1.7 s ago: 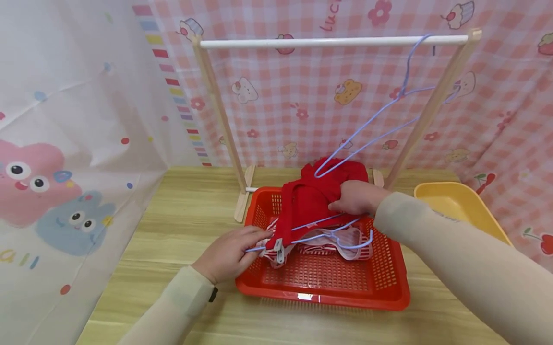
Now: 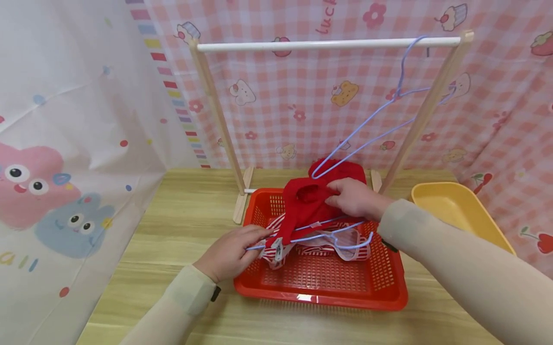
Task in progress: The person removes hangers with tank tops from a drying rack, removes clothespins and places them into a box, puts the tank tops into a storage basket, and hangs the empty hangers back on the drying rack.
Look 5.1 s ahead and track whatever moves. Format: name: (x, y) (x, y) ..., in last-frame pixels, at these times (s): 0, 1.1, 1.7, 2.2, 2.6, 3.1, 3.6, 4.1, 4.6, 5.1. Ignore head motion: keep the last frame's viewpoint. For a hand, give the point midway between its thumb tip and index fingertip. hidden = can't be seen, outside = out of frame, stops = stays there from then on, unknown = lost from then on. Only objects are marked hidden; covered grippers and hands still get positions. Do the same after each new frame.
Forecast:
red tank top: (315, 196) (323, 199) (330, 202) (332, 206) (332, 208) (331, 207) (335, 208) stops
right hand: (322, 199) (333, 191) (342, 206) (341, 200) (338, 203) (339, 200) (336, 198) (341, 201) (334, 199) (337, 198)

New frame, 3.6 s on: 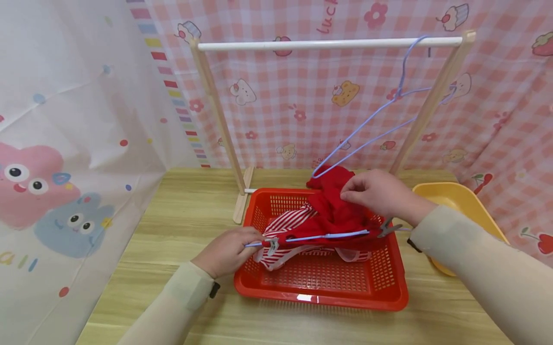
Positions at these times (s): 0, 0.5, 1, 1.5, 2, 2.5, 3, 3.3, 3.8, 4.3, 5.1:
right hand: (337, 198) (342, 201) (335, 199) (337, 198) (340, 189) (338, 210) (340, 194) (337, 206) (339, 214) (343, 201) (340, 199)

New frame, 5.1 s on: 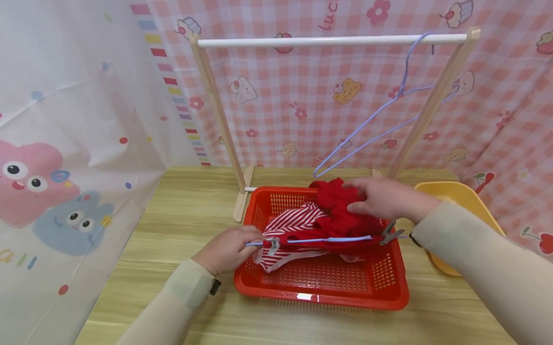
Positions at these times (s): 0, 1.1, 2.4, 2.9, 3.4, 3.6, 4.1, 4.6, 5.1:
gray clothespin: (390, 234) hidden (389, 234) (390, 237) (387, 242) (386, 246) (388, 243) (391, 241) (391, 238)
right hand: (341, 198) (339, 202) (340, 209) (337, 221) (335, 208) (334, 215) (338, 225) (345, 223) (339, 220)

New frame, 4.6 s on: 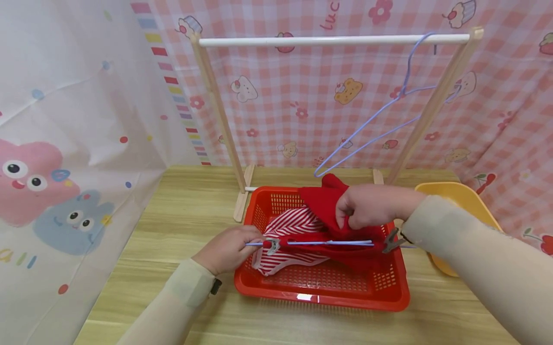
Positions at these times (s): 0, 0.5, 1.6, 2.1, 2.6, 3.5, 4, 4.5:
red tank top: (334, 218) (333, 219) (333, 220) (333, 225) (331, 227) (330, 228) (330, 232) (330, 237)
right hand: (346, 224) (340, 220) (344, 223) (342, 224) (337, 216) (352, 233) (344, 234) (338, 207)

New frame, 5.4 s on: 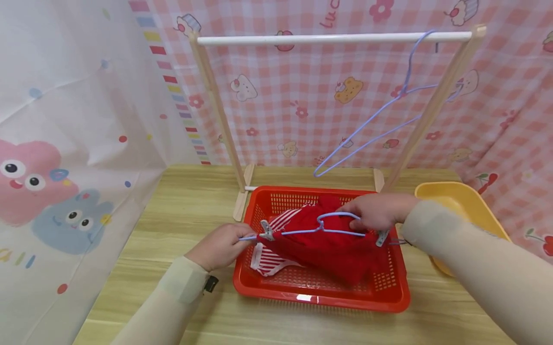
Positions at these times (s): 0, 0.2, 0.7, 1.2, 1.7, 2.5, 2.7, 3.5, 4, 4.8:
lavender wire hanger: (321, 229) (321, 222) (320, 208) (322, 207) stops
gray clothespin: (382, 237) (381, 230) (377, 214) (381, 200) (383, 204) (380, 205) (380, 205) (381, 204) (385, 200) (386, 201)
left hand: (256, 240) (256, 238) (259, 232) (263, 227) (265, 228) (264, 232) stops
right hand: (338, 223) (342, 208) (351, 199) (365, 200) (368, 208) (368, 208) (368, 208) (367, 204) stops

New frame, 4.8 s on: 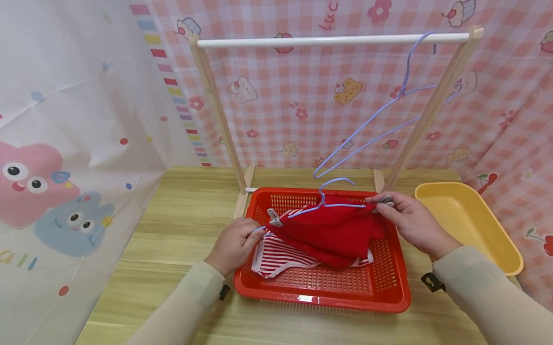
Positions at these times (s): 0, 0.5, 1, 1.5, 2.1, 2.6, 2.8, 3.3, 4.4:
gray clothespin: (385, 201) (386, 201) (387, 201) (388, 202) (388, 202) (390, 201) (391, 201) (393, 201) (406, 193)
right hand: (365, 201) (367, 201) (368, 200) (369, 201) (371, 200) (374, 199) (375, 199) (377, 198) (391, 192)

